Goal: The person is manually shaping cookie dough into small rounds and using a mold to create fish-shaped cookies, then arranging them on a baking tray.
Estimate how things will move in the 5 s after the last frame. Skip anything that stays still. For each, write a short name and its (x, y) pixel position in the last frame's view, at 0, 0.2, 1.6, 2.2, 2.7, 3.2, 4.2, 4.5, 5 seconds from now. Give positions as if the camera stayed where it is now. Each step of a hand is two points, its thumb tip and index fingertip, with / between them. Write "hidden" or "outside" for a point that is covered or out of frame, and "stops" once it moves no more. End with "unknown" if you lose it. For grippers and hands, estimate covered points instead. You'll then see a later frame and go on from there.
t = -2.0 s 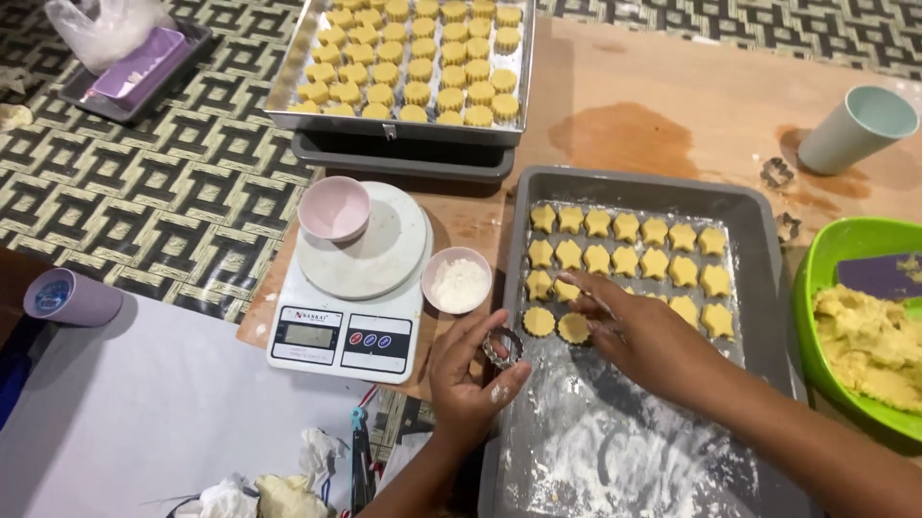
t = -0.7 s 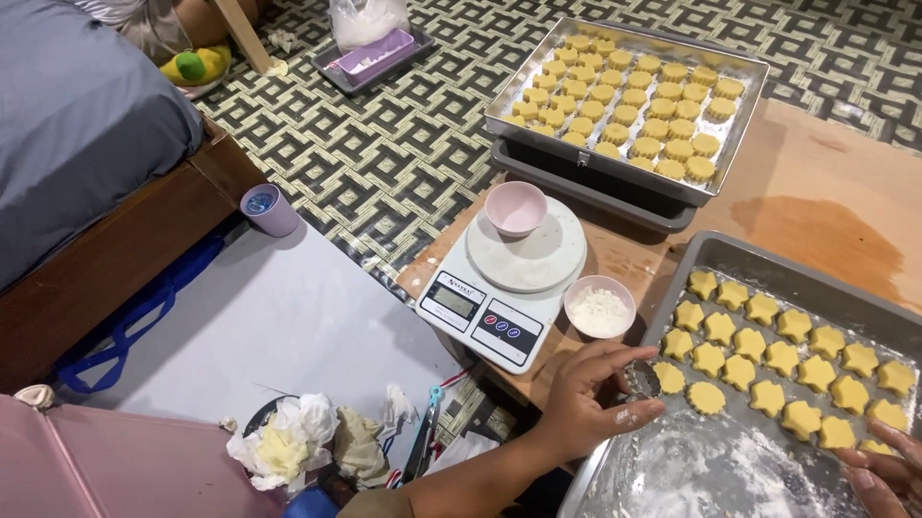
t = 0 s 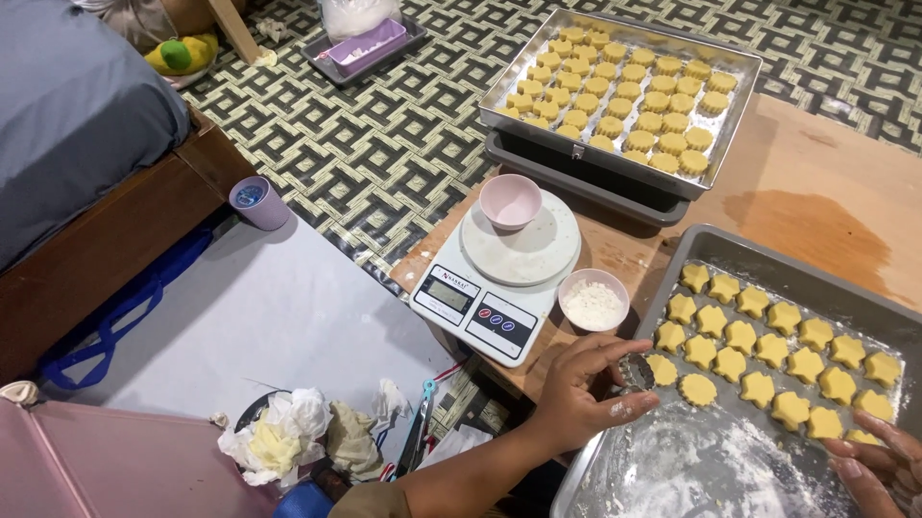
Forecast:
round fluted metal cookie cutter: (635, 371) (636, 372) (627, 378) (620, 373) (745, 454) (737, 458) (761, 469) (762, 468) (748, 472)
left hand: (651, 408)/(650, 348) (651, 406)/(651, 348) (646, 407)/(640, 352) (646, 403)/(636, 344) (744, 502)/(784, 439) (730, 502)/(770, 445) unknown
right hand: (853, 464)/(868, 418) (846, 467)/(862, 420) outside (811, 464)/(795, 433) (795, 467)/(780, 382) (759, 472)/(756, 386) (772, 469)/(753, 390) (771, 467)/(756, 385) (758, 473)/(739, 387)

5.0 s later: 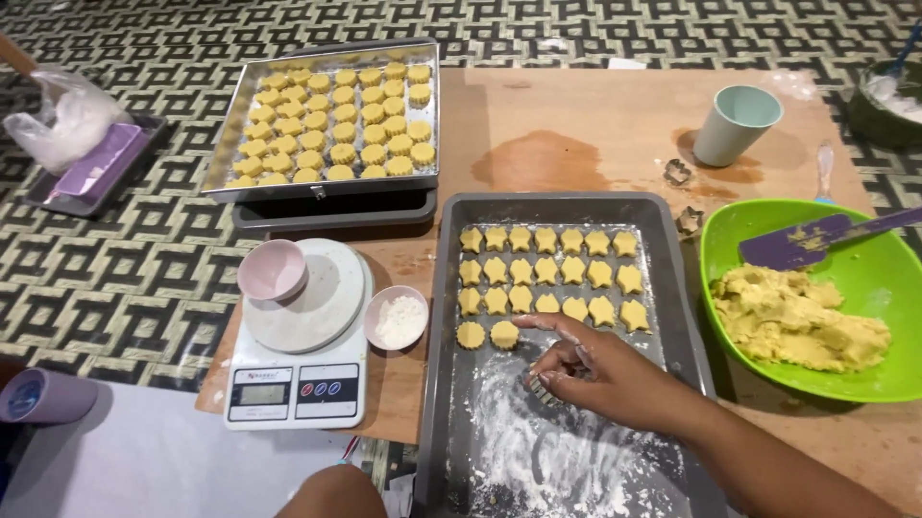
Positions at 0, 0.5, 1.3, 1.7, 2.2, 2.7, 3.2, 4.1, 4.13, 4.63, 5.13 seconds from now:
round fluted metal cookie cutter: (545, 384) (545, 385) (540, 418) (560, 430) (558, 434) (530, 434) (560, 436) (543, 416) (542, 416) (547, 406) (546, 407)
right hand: (548, 382)/(517, 318) (542, 385)/(515, 320) (555, 432)/(515, 399) (557, 436)/(526, 406) (563, 439)/(525, 411) (550, 441)/(524, 413) (581, 415)/(553, 385) (564, 441)/(532, 400) (563, 440)/(531, 398) (566, 430)/(534, 387) (709, 310)/(699, 259)

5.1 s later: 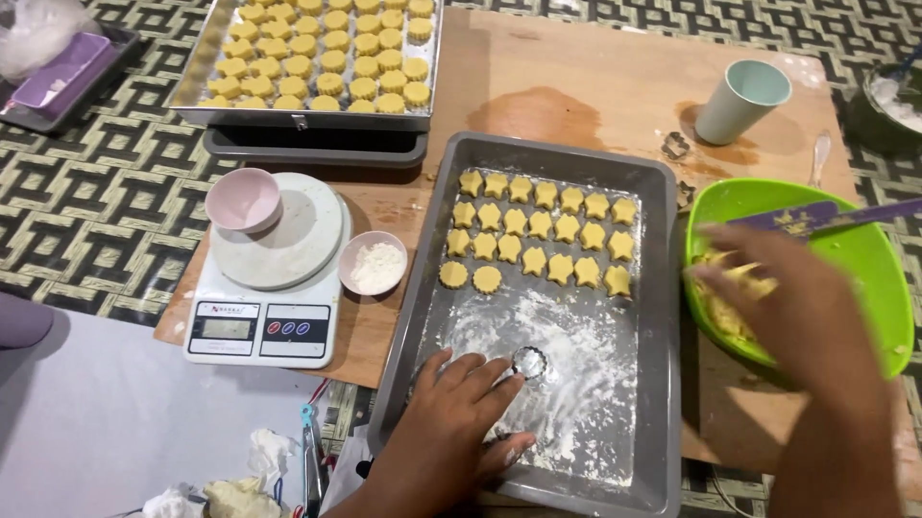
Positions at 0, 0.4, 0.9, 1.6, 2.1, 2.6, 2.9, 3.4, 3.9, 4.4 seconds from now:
small piece of yellow dough: hidden (739, 259) (678, 297) (602, 344) (602, 331) (602, 319) (602, 311) (578, 318) (562, 318) (564, 288)
left hand: (528, 439)/(517, 381) (522, 435)/(520, 390) (430, 336)/(434, 326) (418, 311)/(424, 304) (419, 316)/(429, 311) (426, 313)/(432, 312) (425, 315)/(432, 314) (420, 318)/(429, 317) (513, 360)/(509, 338) (541, 390)/(538, 362)
right hand: (708, 283)/(705, 231) (738, 305)/(742, 281) (743, 304)/(743, 286) (607, 367)/(589, 345) (577, 343)/(563, 350) (583, 357)/(568, 349) (588, 332)/(578, 316) (567, 339)/(547, 319) (552, 328)/(535, 310) (574, 305)/(555, 269)

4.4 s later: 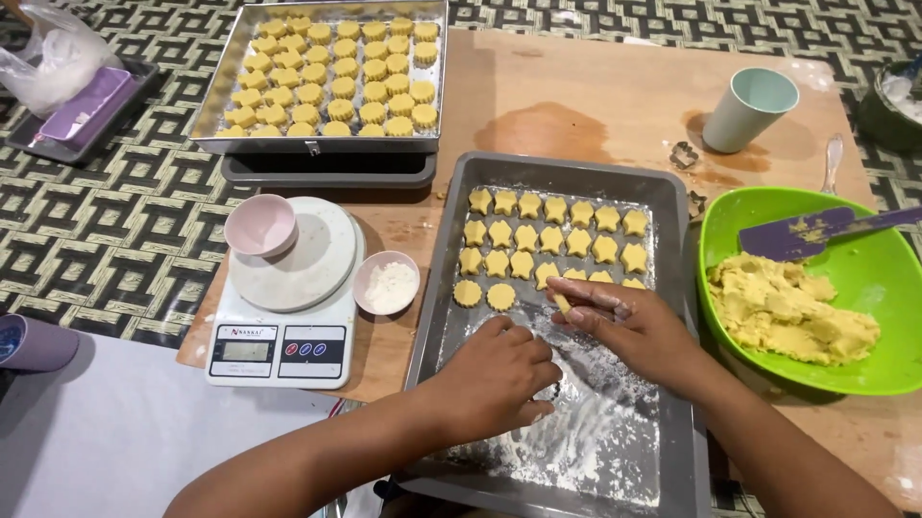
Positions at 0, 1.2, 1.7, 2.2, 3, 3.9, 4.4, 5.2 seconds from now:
round fluted metal cookie cutter: (545, 388) (523, 370) (514, 381) (528, 377) stops
small piece of yellow dough: (563, 304) (543, 351) (534, 364) (526, 377) (527, 375) (524, 373) stops
left hand: (544, 407)/(541, 378) (504, 394)/(512, 357) (505, 394)/(515, 361) (515, 396)/(516, 359) (512, 391)/(518, 354) (513, 390)/(514, 359) stops
right hand: (573, 321)/(554, 285) (558, 359)/(527, 351) (556, 396)/(520, 377) (580, 388)/(542, 354) (622, 399)/(552, 361) (601, 398)/(530, 369) (603, 393)/(531, 365) (603, 407)/(524, 373)

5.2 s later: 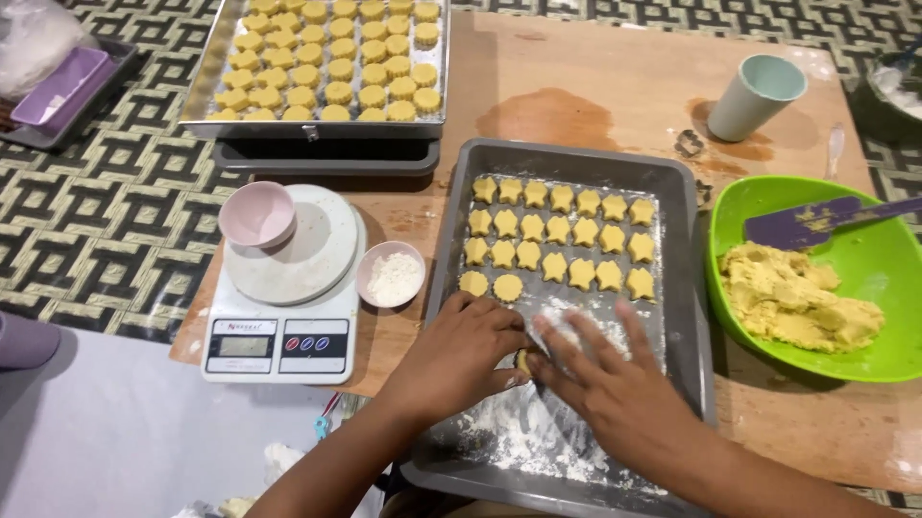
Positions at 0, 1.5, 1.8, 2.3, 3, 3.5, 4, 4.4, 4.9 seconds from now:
right hand: (609, 391)/(531, 357) (622, 348)/(605, 331) (549, 376)/(531, 359) (591, 393)/(536, 357) (611, 423)/(559, 365) (619, 396)/(545, 357) (624, 385)/(540, 353) (601, 394)/(532, 361) (614, 381)/(532, 362)

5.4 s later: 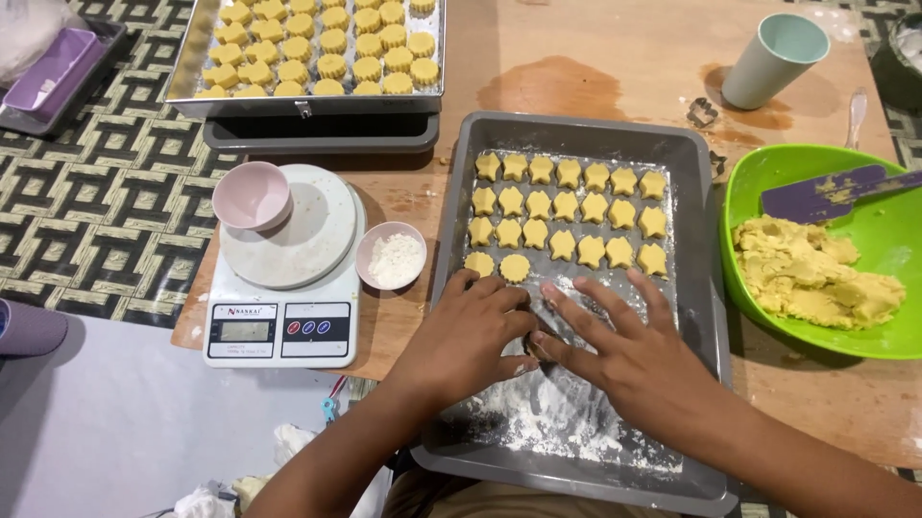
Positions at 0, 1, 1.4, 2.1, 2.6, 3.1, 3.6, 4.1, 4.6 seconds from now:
right hand: (620, 361)/(540, 334) (638, 385)/(548, 331) (622, 382)/(538, 341) (827, 235)/(811, 173) (793, 276)/(829, 249) (813, 273)/(835, 264) (662, 336)/(646, 322) (549, 357)/(547, 352) (582, 362)/(544, 336)

